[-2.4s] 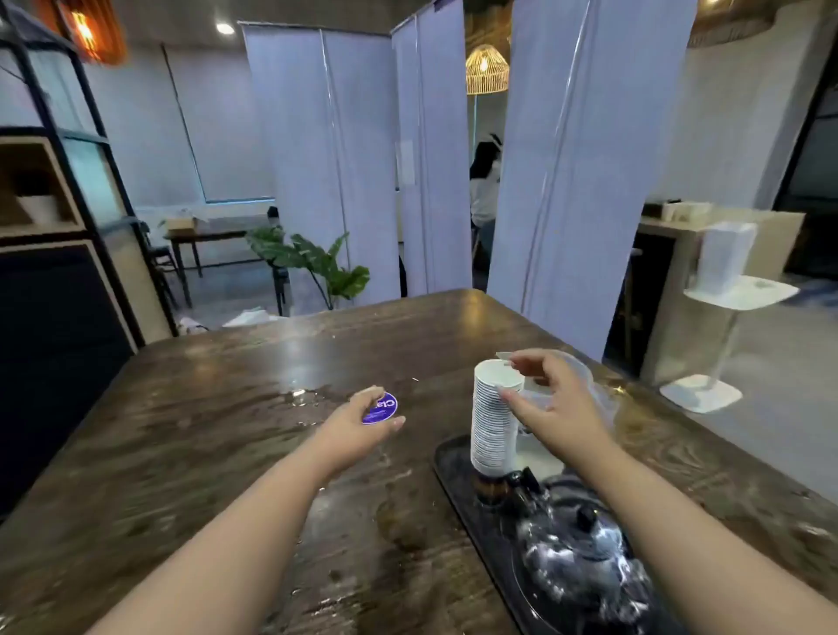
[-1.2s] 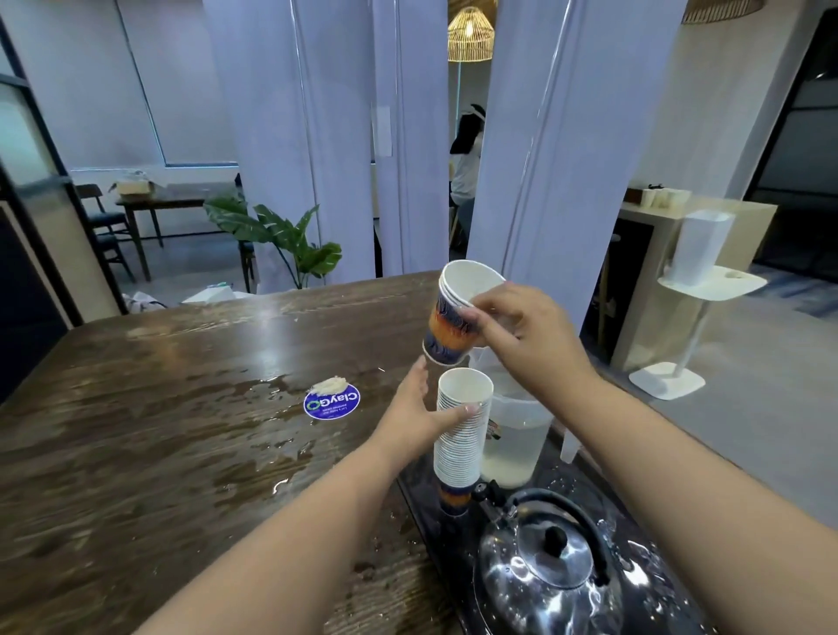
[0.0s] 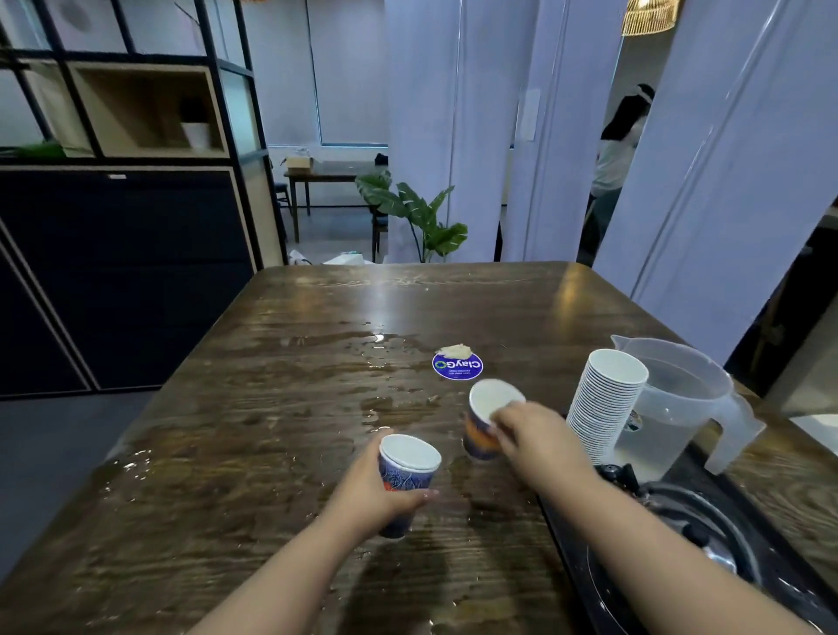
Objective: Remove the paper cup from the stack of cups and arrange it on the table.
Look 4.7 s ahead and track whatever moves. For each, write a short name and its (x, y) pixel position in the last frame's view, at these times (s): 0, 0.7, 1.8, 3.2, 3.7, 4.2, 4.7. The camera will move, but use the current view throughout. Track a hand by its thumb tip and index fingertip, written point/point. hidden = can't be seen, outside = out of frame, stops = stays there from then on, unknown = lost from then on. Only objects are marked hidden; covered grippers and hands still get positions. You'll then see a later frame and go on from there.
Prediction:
blue and orange paper cup: (490, 419) (492, 473) (492, 473) (459, 461) stops
paper cup with stained inside: (410, 457) (452, 486) (526, 570) (514, 593) stops
blue and orange paper cup: (405, 488) (445, 510) (435, 530) (430, 522) (459, 533) (474, 540) (474, 540)
left hand: (438, 501)/(403, 432) (470, 539)/(453, 480) (450, 572)/(436, 508) (446, 561)/(427, 499) (475, 575)/(449, 510) (435, 515)/(432, 470) (595, 423)/(562, 379)
right hand: (487, 419)/(494, 423) (474, 477)/(471, 470) (533, 609)/(537, 601) (481, 443)/(473, 466) (548, 545)/(532, 576) (549, 510)/(550, 538) (604, 377)/(611, 369)

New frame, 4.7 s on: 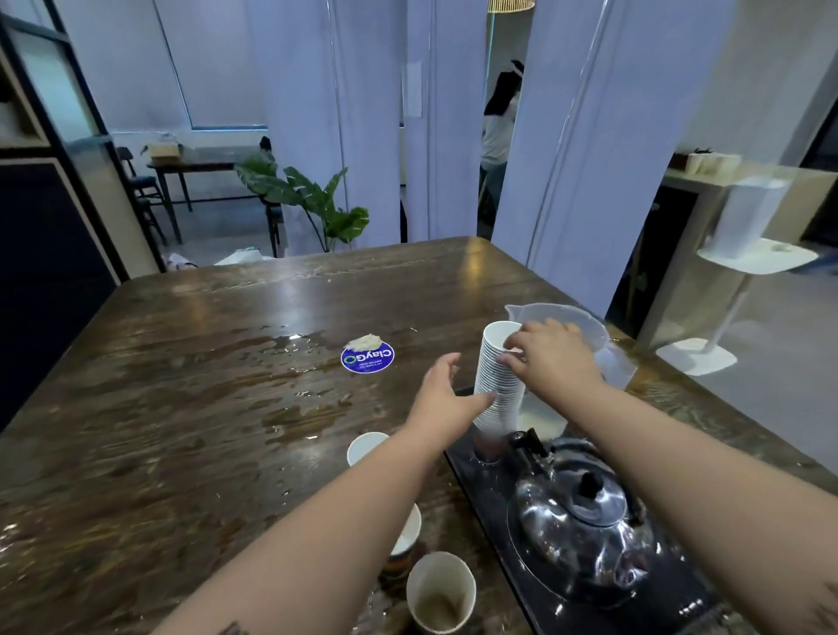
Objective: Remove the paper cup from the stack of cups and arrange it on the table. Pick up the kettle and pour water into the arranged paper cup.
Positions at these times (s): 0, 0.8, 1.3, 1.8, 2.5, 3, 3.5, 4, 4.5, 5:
blue and orange paper cup: (503, 338) (504, 298) (370, 330) (331, 425) (344, 434) stops
left hand: (496, 397)/(462, 358) (525, 362)/(468, 326) (384, 364)/(367, 319) (356, 441)/(326, 414) (331, 508)/(336, 482) (356, 596)/(375, 554) (333, 507)/(348, 487) (508, 464)/(518, 441) (519, 443)/(524, 428) (517, 459)/(531, 431)
right hand: (499, 350)/(505, 339) (501, 294)/(515, 301) (368, 357)/(367, 355) (405, 428)/(409, 438) (413, 457)/(401, 484) (453, 519)/(442, 562) (591, 470)/(601, 474) (610, 470)/(623, 478) (610, 465)/(637, 472) (602, 446)/(618, 478)

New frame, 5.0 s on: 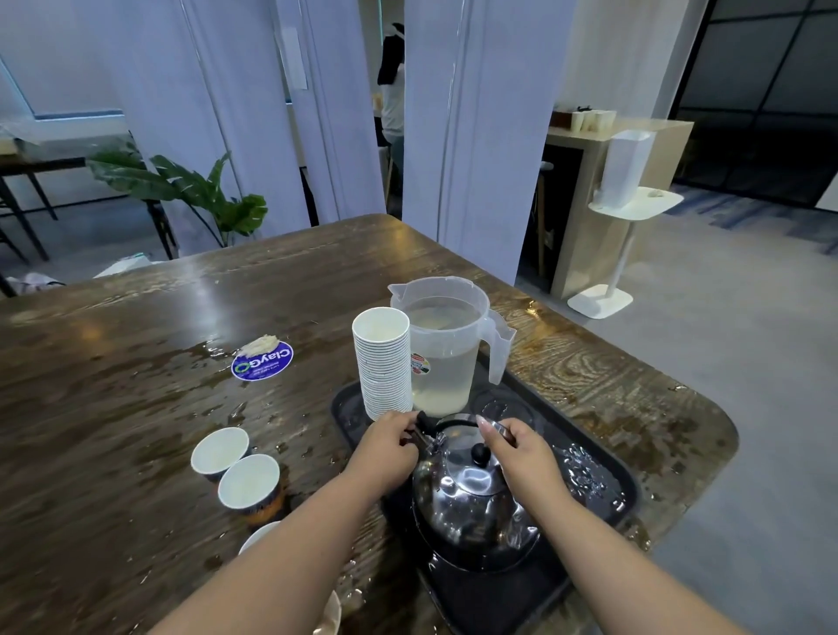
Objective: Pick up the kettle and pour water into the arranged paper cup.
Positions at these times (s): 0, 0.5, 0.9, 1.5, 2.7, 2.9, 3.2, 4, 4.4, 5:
steel kettle with black handle: (475, 495) (477, 497) (479, 498) (479, 496) (442, 492) (417, 508) (396, 545) (409, 605) (419, 601) (400, 595)
left hand: (406, 447)/(420, 414) (453, 435)/(419, 413) (441, 430)/(428, 421) (444, 436)/(412, 434) (174, 490)/(170, 501) (199, 532)/(200, 544) (212, 542)/(232, 559) (236, 575)/(263, 578) (243, 573)/(278, 594) (221, 551)/(260, 555)
right hand: (479, 419)/(496, 448) (479, 421)/(501, 447) (480, 420)/(504, 447) (491, 417)/(508, 454) (455, 404)/(495, 427) (432, 416)/(465, 433) (411, 459)/(454, 463) (404, 542)/(449, 513) (396, 544)/(448, 507) (390, 520)/(436, 499)

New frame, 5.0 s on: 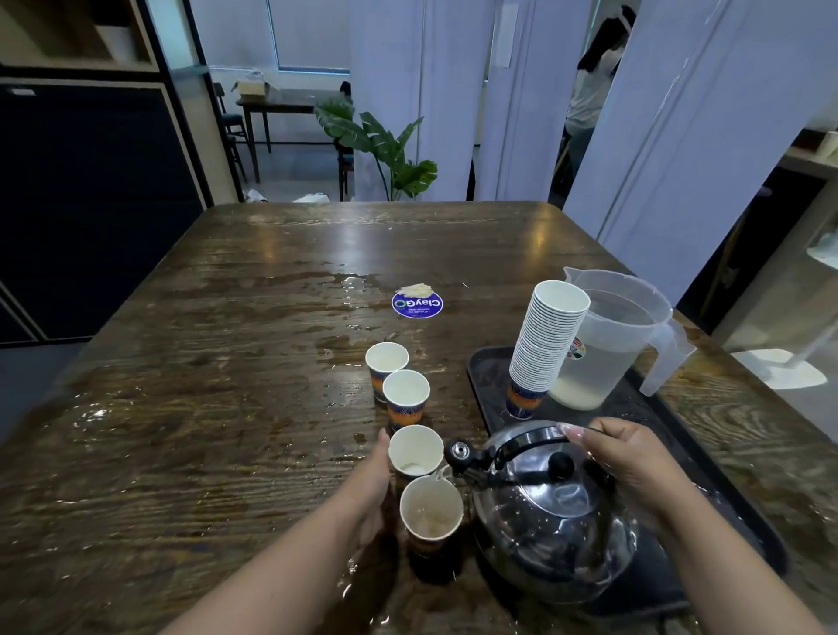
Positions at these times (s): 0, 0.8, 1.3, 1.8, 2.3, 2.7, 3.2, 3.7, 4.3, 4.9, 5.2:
steel kettle with black handle: (551, 511) (525, 469) (528, 469) (522, 454) (534, 453) (532, 456) (506, 428) (481, 422) (486, 425) stops
left hand: (387, 427)/(402, 447) (383, 422)/(413, 444) (382, 421)/(418, 447) (382, 414)/(400, 432) (386, 481)/(398, 429) (403, 489)/(414, 436) (366, 452)/(386, 425) (363, 362)/(391, 386) (382, 365)/(410, 386) (383, 377)/(401, 390) (372, 391)/(352, 368)
right hand: (569, 445)/(595, 456) (518, 399)/(561, 413) (528, 395)/(566, 414) (536, 383)/(552, 406) (557, 389)/(581, 412) (551, 393)/(576, 416) (517, 361)/(538, 383) (487, 355)/(505, 369) (488, 354)/(524, 378) (489, 353)/(526, 378) (505, 359)/(534, 386)

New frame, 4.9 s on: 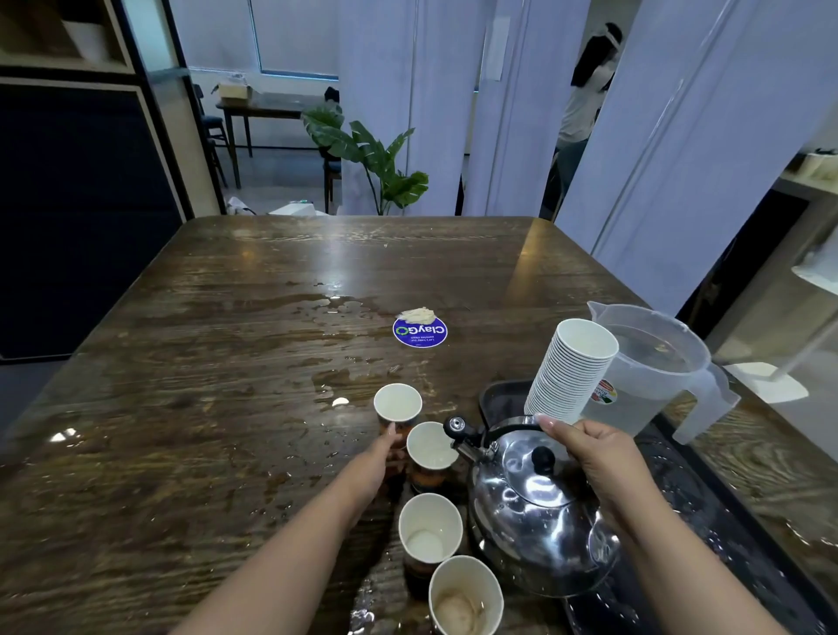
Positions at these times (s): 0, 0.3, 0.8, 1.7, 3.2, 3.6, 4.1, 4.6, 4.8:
blue and orange paper cup: (397, 411) (397, 411) (396, 412) (531, 482) (533, 476) (504, 443) (462, 418) (301, 497) (262, 546)
steel kettle with black handle: (540, 505) (538, 505) (587, 520) (713, 584) (701, 591) (682, 589) (652, 540) stops
left hand: (396, 428)/(415, 442) (382, 442)/(357, 414) (415, 432)/(392, 395) (551, 525)/(532, 462) (562, 515)/(538, 458) (542, 474)/(510, 416) (506, 456)/(470, 385) (347, 533)/(293, 467) (301, 574)/(247, 527)
right hand: (533, 421)/(572, 445) (551, 426)/(586, 458) (636, 451)/(662, 483) (776, 497)/(765, 493) (765, 509)/(749, 504) (727, 510)/(765, 557) (724, 492)/(741, 517) (504, 535)/(521, 514) (426, 556)/(447, 492)

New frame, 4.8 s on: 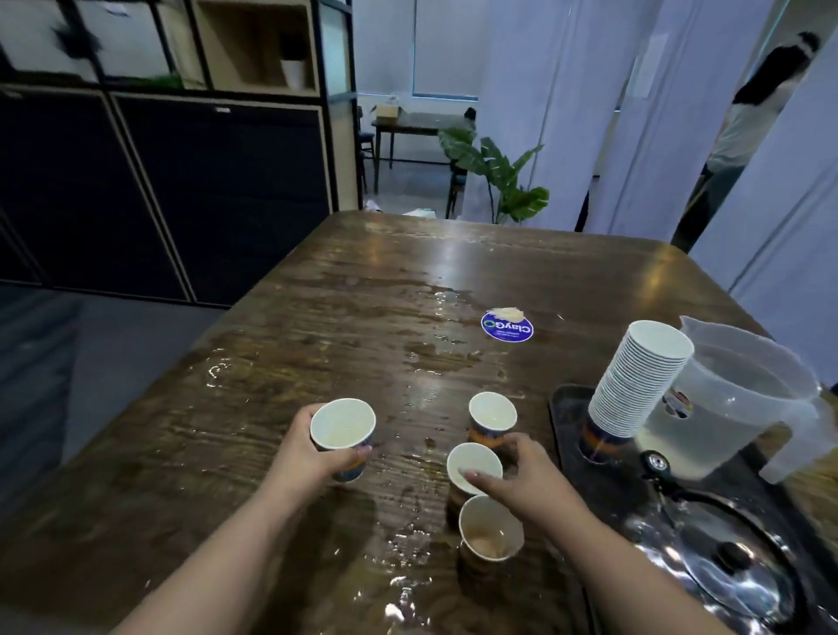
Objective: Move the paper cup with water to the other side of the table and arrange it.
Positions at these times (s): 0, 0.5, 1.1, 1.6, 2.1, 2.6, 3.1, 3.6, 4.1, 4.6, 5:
blue and orange paper cup: (491, 420) (491, 420) (491, 420) (491, 420) (491, 420) (491, 420) (491, 420) (491, 420) (488, 423) (487, 425) (466, 431)
paper cup with stained inside: (488, 537) (488, 537) (488, 537) (488, 537) (488, 537) (488, 537) (488, 537) (488, 537) (494, 538) (464, 522) (366, 467)
blue and orange paper cup: (473, 477) (456, 469) (258, 378) (206, 333) stops
blue and orange paper cup: (344, 437) (269, 466) (137, 411) (171, 386) (199, 372) (191, 367) (180, 364) stops
left hand: (367, 456)/(338, 412) (295, 482)/(257, 441) (140, 417)/(111, 381) (148, 388)/(150, 359) (172, 374)/(174, 349) (148, 365)/(156, 327) (227, 305)/(224, 284) (415, 511)/(440, 453) (480, 571)/(510, 515) (449, 551)/(470, 508) (366, 495)/(375, 452)
right hand: (461, 473)/(492, 442) (449, 495)/(460, 445) (250, 389)/(269, 357) (196, 338)/(214, 314) (175, 293)/(218, 309) (207, 288)/(234, 309) (342, 307)/(343, 315) (508, 427)/(543, 408) (459, 443)/(504, 388) (463, 430)/(499, 404) (440, 439)/(477, 400)

